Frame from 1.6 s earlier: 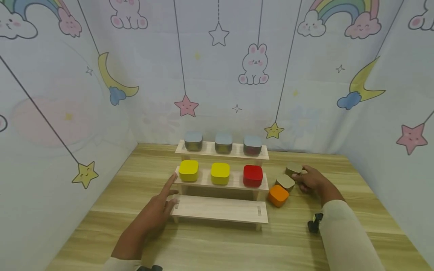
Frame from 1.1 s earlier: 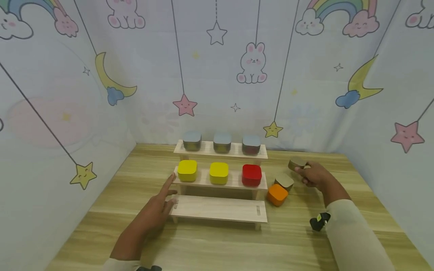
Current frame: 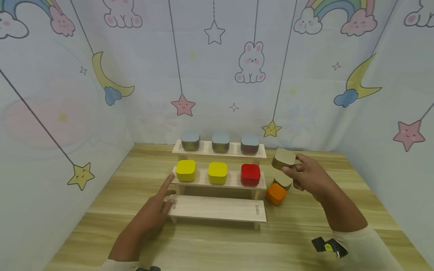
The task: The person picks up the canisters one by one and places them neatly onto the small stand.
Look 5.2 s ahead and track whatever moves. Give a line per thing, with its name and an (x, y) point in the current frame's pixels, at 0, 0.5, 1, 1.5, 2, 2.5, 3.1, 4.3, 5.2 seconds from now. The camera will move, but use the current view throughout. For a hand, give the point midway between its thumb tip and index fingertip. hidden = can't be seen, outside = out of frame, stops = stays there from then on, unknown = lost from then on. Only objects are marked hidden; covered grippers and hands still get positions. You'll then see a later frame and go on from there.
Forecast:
gold square tin: (283, 160) (260, 167) (226, 188) (200, 200) (187, 201) (184, 202) stops
right hand: (284, 159) (255, 170) (222, 190) (197, 200) (186, 202) (183, 203) (181, 203) (188, 206) (220, 221)

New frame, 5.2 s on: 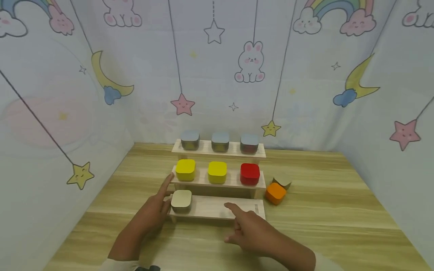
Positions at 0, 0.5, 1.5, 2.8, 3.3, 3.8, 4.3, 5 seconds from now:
gold square tin: (281, 181) (281, 181) (281, 181) (281, 181) (283, 180) (284, 180) (289, 177) (292, 181)
right hand: (219, 220) (245, 215) (283, 175) (279, 178) (277, 178) (280, 177) (283, 174) (289, 177)

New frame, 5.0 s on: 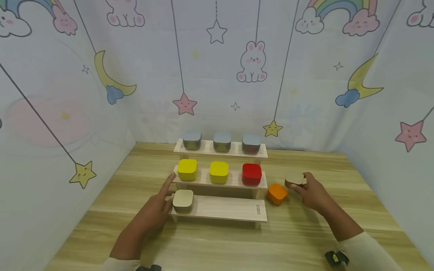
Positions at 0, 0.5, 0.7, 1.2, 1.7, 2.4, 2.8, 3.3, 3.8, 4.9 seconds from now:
gold square tin: (294, 181) (292, 185) (289, 188) (277, 201) (261, 209) (236, 208) (223, 206) (218, 203) stops
right hand: (291, 177) (289, 182) (286, 186) (271, 204) (256, 210) (233, 209) (220, 209) (214, 205) stops

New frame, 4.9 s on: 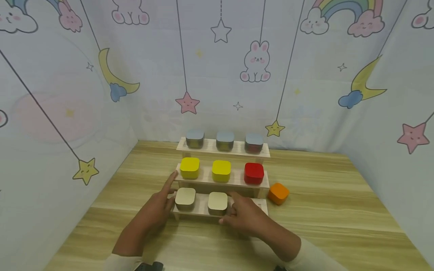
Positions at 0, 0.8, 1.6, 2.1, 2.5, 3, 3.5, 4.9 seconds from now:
orange square tin: (279, 193) (279, 193) (279, 193) (279, 193) (279, 193) (279, 194) (279, 194) (287, 197)
right hand: (218, 204) (249, 208) (272, 195) (279, 189) (280, 191) (273, 192) (272, 195) (280, 196)

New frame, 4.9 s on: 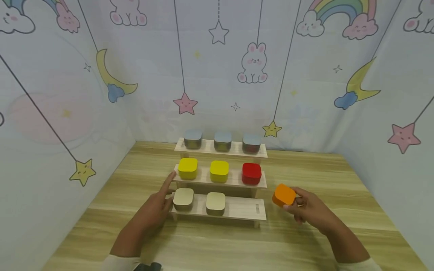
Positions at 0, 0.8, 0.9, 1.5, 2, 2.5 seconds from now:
orange square tin: (284, 196) (269, 206) (266, 206) (252, 206) stops
right hand: (277, 196) (264, 208) (262, 208) (248, 207) stops

